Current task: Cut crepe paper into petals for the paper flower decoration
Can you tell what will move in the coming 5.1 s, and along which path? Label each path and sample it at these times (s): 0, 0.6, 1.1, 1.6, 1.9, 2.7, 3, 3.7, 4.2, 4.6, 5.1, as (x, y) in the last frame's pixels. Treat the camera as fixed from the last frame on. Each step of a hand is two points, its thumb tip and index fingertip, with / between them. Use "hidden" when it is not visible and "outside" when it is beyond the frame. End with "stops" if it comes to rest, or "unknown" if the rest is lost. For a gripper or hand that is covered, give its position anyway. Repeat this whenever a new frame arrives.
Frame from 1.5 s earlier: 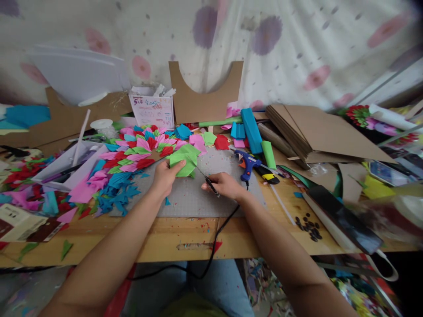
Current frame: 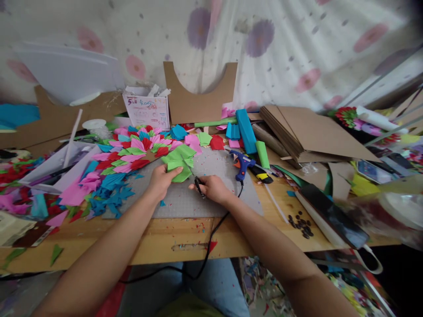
black-handled scissors: (197, 181) (213, 165) (215, 167) stops
stack of green paper petals: hidden hidden hidden hidden hidden (193, 171) (192, 169) (210, 162) stops
left hand: (185, 167)/(181, 165) (171, 157)/(166, 155) (170, 159)/(166, 157) (176, 164)/(173, 161) (179, 167)/(176, 163) (193, 175)/(191, 172) (193, 172)/(190, 169) (178, 163)/(177, 159) (197, 183)/(198, 168) (196, 180)/(198, 165) (193, 177)/(197, 163)
right hand: (190, 185)/(200, 191) (209, 175)/(214, 179) (216, 172)/(223, 169) (219, 173)/(224, 169) (219, 168)/(224, 169) (195, 180)/(194, 173) (196, 178)/(199, 173) (213, 165)/(217, 163) stops

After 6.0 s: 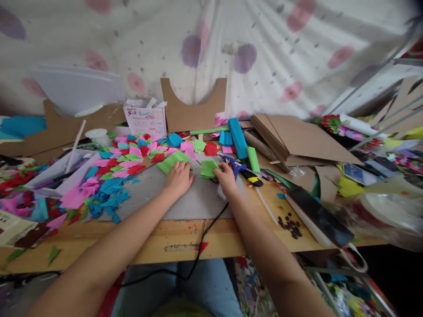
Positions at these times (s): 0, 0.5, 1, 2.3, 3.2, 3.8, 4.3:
stack of green paper petals: (209, 168) (194, 174) (190, 177) (174, 161) (182, 164) (191, 158) (201, 142)
left hand: (194, 175)/(192, 168) (200, 176)/(191, 164) (194, 180)/(190, 170) (168, 162)/(162, 158) (178, 166)/(174, 166) (177, 166)/(176, 167) (164, 160)/(166, 162)
right hand: (214, 170)/(216, 169) (200, 177)/(202, 174) (193, 181)/(195, 178) (332, 110)/(317, 104) (181, 172)/(187, 170) (193, 164)/(198, 162) (200, 143)/(204, 142)

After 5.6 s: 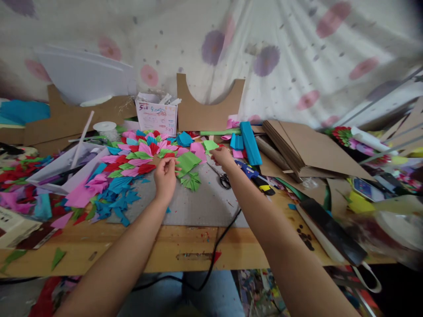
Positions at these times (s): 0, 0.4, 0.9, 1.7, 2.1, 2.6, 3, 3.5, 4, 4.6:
green paper scraps: (190, 180) (190, 180) (192, 184) (194, 188) (173, 186) (144, 182) (129, 193) stops
left hand: (173, 160)/(176, 160) (189, 170)/(192, 165) (203, 189)/(207, 182) (200, 188)/(207, 181) (200, 188)/(207, 184) (157, 202)/(167, 199) (134, 198)/(141, 196) (185, 170)/(183, 163) (180, 176)/(183, 168) (183, 177)/(187, 172)
right hand: (209, 152)/(210, 153) (216, 172)/(217, 171) (215, 173)/(214, 173) (215, 174)/(213, 174) stops

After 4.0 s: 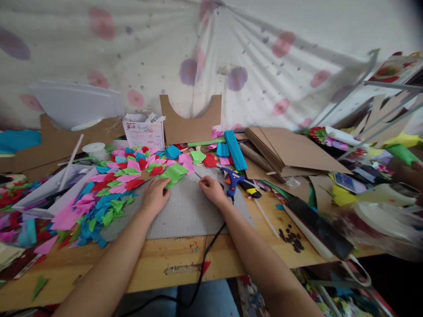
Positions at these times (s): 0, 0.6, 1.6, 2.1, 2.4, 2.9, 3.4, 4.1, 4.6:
long wrapped green crepe roll: (206, 142) (206, 142) (206, 142) (206, 142) (206, 142) (206, 142) (206, 142) (209, 140) (205, 111)
U-shaped cardboard cutout: (191, 129) (191, 129) (191, 129) (191, 129) (191, 129) (191, 129) (191, 129) (191, 129) (189, 105)
left hand: (168, 188)/(171, 180) (171, 188)/(174, 183) (168, 185)/(171, 182) (176, 187)/(178, 186) (176, 189)/(178, 188) (175, 188)/(178, 186) (164, 184)/(167, 172) (159, 180)/(165, 170) (159, 180)/(165, 171)
right hand: (200, 183)/(199, 184) (200, 184)/(199, 184) (198, 185)/(198, 186) (199, 185)/(197, 186) (200, 185)/(198, 185) (199, 184)/(198, 185) (204, 168)/(202, 168) (193, 143)/(192, 143) (210, 96)/(211, 97)

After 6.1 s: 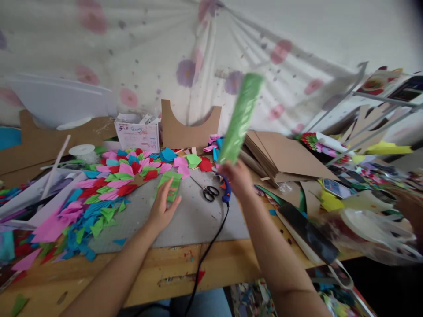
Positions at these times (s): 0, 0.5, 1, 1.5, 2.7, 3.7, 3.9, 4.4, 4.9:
green crepe paper strip: (170, 184) (168, 185) (172, 186) (172, 187) (172, 201) (177, 197) stops
long wrapped green crepe roll: (241, 121) (291, 146) stops
left hand: (178, 196)/(175, 179) (157, 196)/(164, 182) (171, 198)/(171, 188) (166, 195)/(170, 185) (161, 188)/(162, 177) (169, 187)/(169, 191) (169, 183)/(170, 186) (165, 179)/(176, 178) (173, 184)/(172, 182)
right hand: (225, 160)/(227, 159) (205, 179)/(207, 179) (201, 190)/(200, 189) (183, 200)/(181, 192) (180, 212)/(183, 213) (190, 184)/(192, 184) (187, 184)/(190, 182) (184, 186)/(179, 176) (180, 185)/(180, 177)

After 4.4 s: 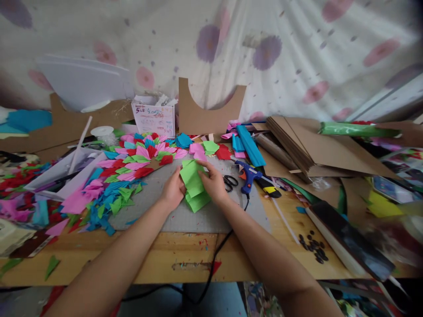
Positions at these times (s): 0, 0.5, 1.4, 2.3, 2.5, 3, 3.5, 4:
green crepe paper strip: (194, 184) (192, 182) (192, 186) (193, 187) (193, 188) (184, 180) (178, 175) (179, 175)
left hand: (181, 164)/(192, 164) (189, 169)/(188, 168) (188, 169)/(187, 169) (189, 169)/(188, 170) (192, 173)/(188, 170) (163, 158)/(157, 157) (151, 156)/(145, 157) (150, 157)/(145, 157)
right hand: (200, 173)/(196, 163) (196, 171)/(196, 163) (195, 173)/(200, 178) (197, 171)/(201, 178) (194, 173)/(199, 180) (195, 184)/(201, 187) (205, 187)/(205, 184) (207, 188)/(205, 182)

